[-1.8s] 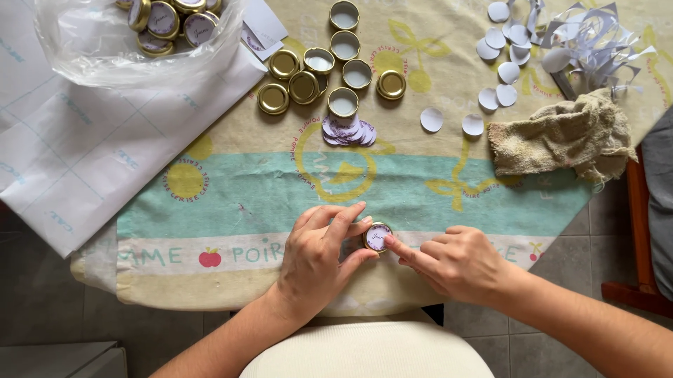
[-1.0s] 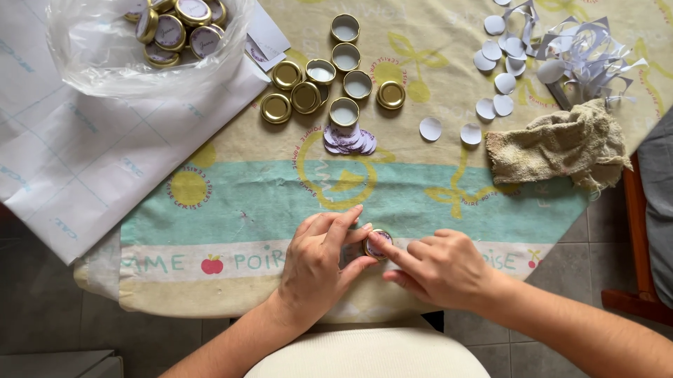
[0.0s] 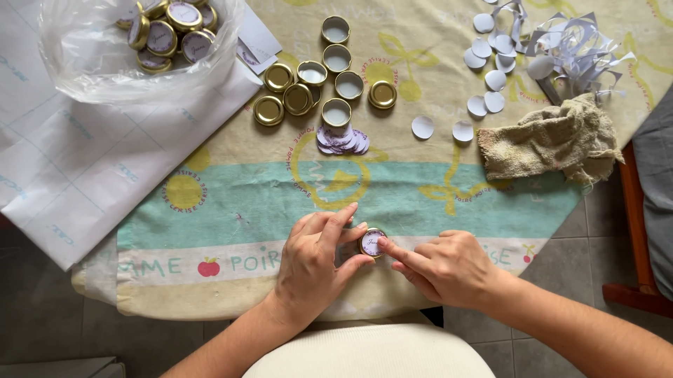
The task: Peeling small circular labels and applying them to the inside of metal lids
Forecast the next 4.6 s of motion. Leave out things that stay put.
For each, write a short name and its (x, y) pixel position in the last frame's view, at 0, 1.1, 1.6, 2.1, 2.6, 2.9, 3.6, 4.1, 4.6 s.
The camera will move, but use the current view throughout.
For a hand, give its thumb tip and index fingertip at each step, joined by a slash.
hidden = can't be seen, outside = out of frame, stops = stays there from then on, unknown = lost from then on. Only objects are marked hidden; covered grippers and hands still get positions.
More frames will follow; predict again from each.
gold lid with purple label: (373, 243) (373, 243) (160, 42) stops
gold metal lid: (298, 99) (298, 99) (298, 99) (298, 97) (404, 145) (477, 146) (480, 149) (379, 176) (373, 227)
beige cloth rag: (550, 143) (550, 143) (550, 143) (550, 143) (559, 137) (565, 144) (554, 146) (534, 146) (534, 146)
left hand: (375, 261)/(353, 207) (375, 261)/(353, 210) (165, 65)/(132, 35) (300, 122)/(299, 80) (434, 148)/(419, 135) (486, 90)/(512, 131) (496, 72)/(525, 133) (343, 116)/(400, 152) (350, 183)/(351, 168)
right hand: (398, 266)/(378, 242) (400, 267)/(380, 245) (438, 212)/(421, 198) (487, 198)/(467, 185) (514, 160)/(515, 155) (503, 166)/(513, 138) (470, 202)/(503, 146) (390, 333)/(374, 310) (359, 248)/(372, 230)

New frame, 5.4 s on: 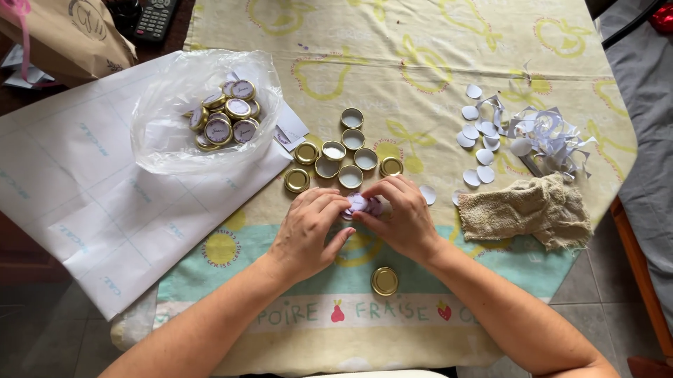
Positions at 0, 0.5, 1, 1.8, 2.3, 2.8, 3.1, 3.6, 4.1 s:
round purple printed label: (357, 203) (360, 204) (371, 222) (375, 237) (384, 251) (386, 255) stops
left hand: (353, 230)/(351, 207) (346, 223)/(351, 206) (358, 226)/(366, 209) (371, 248)/(376, 228) (373, 266)/(382, 250) (380, 278)/(383, 260) (381, 279)/(384, 259) (382, 282)/(382, 259) (383, 285)/(383, 260)
right hand: (357, 212)/(366, 196) (368, 215)/(369, 199) (377, 229)/(377, 227) (382, 238)/(386, 241) (391, 269)/(393, 255) (399, 276)/(389, 262) (403, 276)/(390, 264) stops

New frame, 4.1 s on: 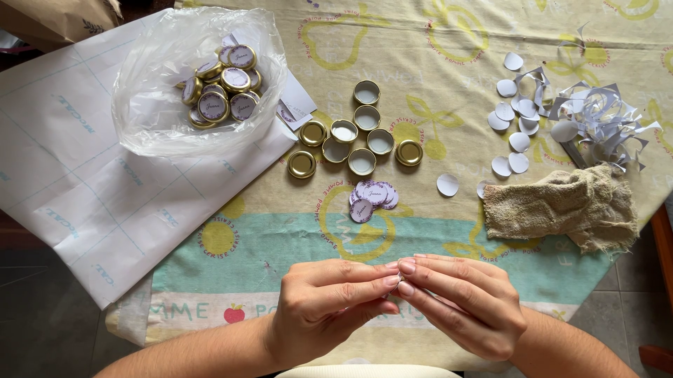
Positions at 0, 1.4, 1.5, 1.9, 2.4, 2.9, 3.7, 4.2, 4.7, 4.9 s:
right hand: (418, 307)/(400, 287) (424, 313)/(402, 287) (423, 314)/(400, 287) (426, 316)/(403, 289) (422, 315)/(400, 289) (431, 324)/(403, 294) (425, 322)/(404, 295) (430, 325)/(404, 295) (427, 318)/(403, 295) (411, 297)/(403, 294)

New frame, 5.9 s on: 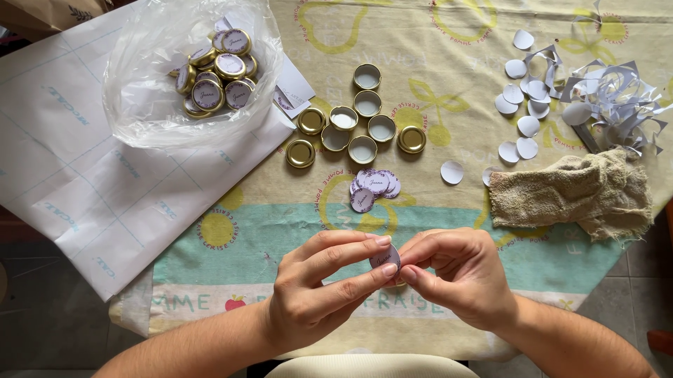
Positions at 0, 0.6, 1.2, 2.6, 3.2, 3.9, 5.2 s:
left hand: (367, 280)/(393, 269) (367, 277)/(393, 267) (367, 275)/(393, 264) (378, 279)/(392, 270) (373, 276)/(390, 269) (373, 278)/(390, 264) (385, 265)/(384, 261)
right hand: (403, 272)/(396, 271) (401, 269)/(397, 271) (401, 268)/(397, 270) (397, 272)/(397, 276) (398, 270)/(398, 274) (394, 264)/(403, 272) (386, 258)/(394, 263)

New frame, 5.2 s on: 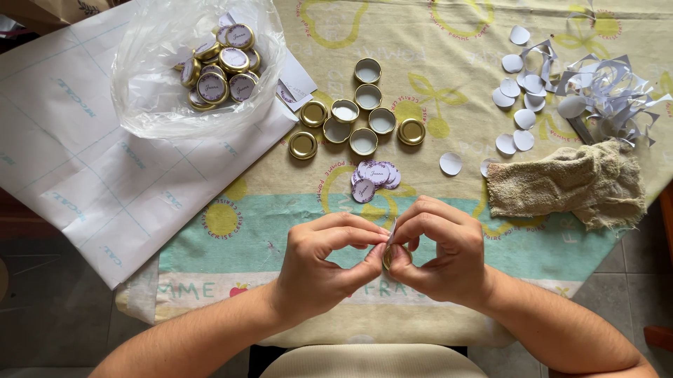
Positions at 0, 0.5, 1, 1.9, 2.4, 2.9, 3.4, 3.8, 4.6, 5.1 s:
round purple printed label: (390, 237) (374, 216) (400, 268) (402, 263) (399, 262) stops
round white backing paper: (393, 231) (481, 165) (485, 135) stops
left hand: (387, 247)/(387, 243) (360, 222)/(362, 217) (380, 255)/(390, 257) (400, 289)/(378, 279) (402, 282)/(389, 278) (402, 282)/(393, 281) (400, 281)/(395, 277) (401, 281)/(396, 277) (398, 279)/(388, 256) (394, 274)/(383, 256)
right hand: (388, 241)/(396, 246) (499, 176)/(494, 175) (410, 262)/(418, 269) (411, 259)/(418, 259) (406, 261)/(414, 259) (406, 258)/(413, 260) (407, 259)/(414, 259) (405, 257)/(410, 256) (427, 281)/(408, 272) (425, 275)/(397, 265)

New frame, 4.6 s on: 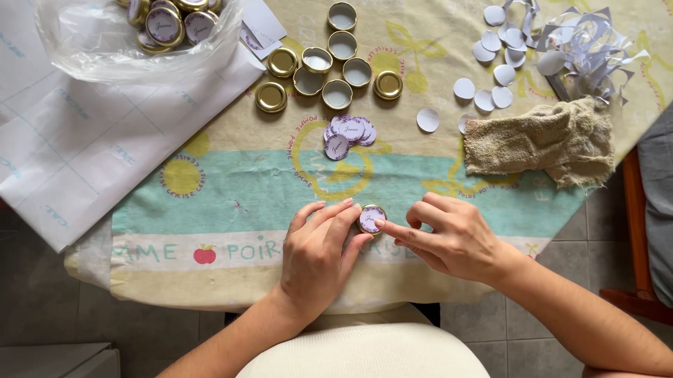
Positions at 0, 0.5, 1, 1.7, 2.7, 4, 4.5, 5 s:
left hand: (372, 233)/(361, 210) (367, 228)/(356, 210) (366, 228)/(354, 207) (370, 233)/(360, 193) (370, 238)/(357, 193) (378, 242)/(363, 207) (374, 247)/(359, 200) (367, 238)/(354, 192)
right hand: (400, 234)/(382, 226) (399, 229)/(370, 220) (385, 230)/(361, 219) (391, 229)/(371, 215) (382, 243)/(371, 216) (407, 228)/(386, 208) (403, 251)/(383, 224) (395, 259)/(379, 229)

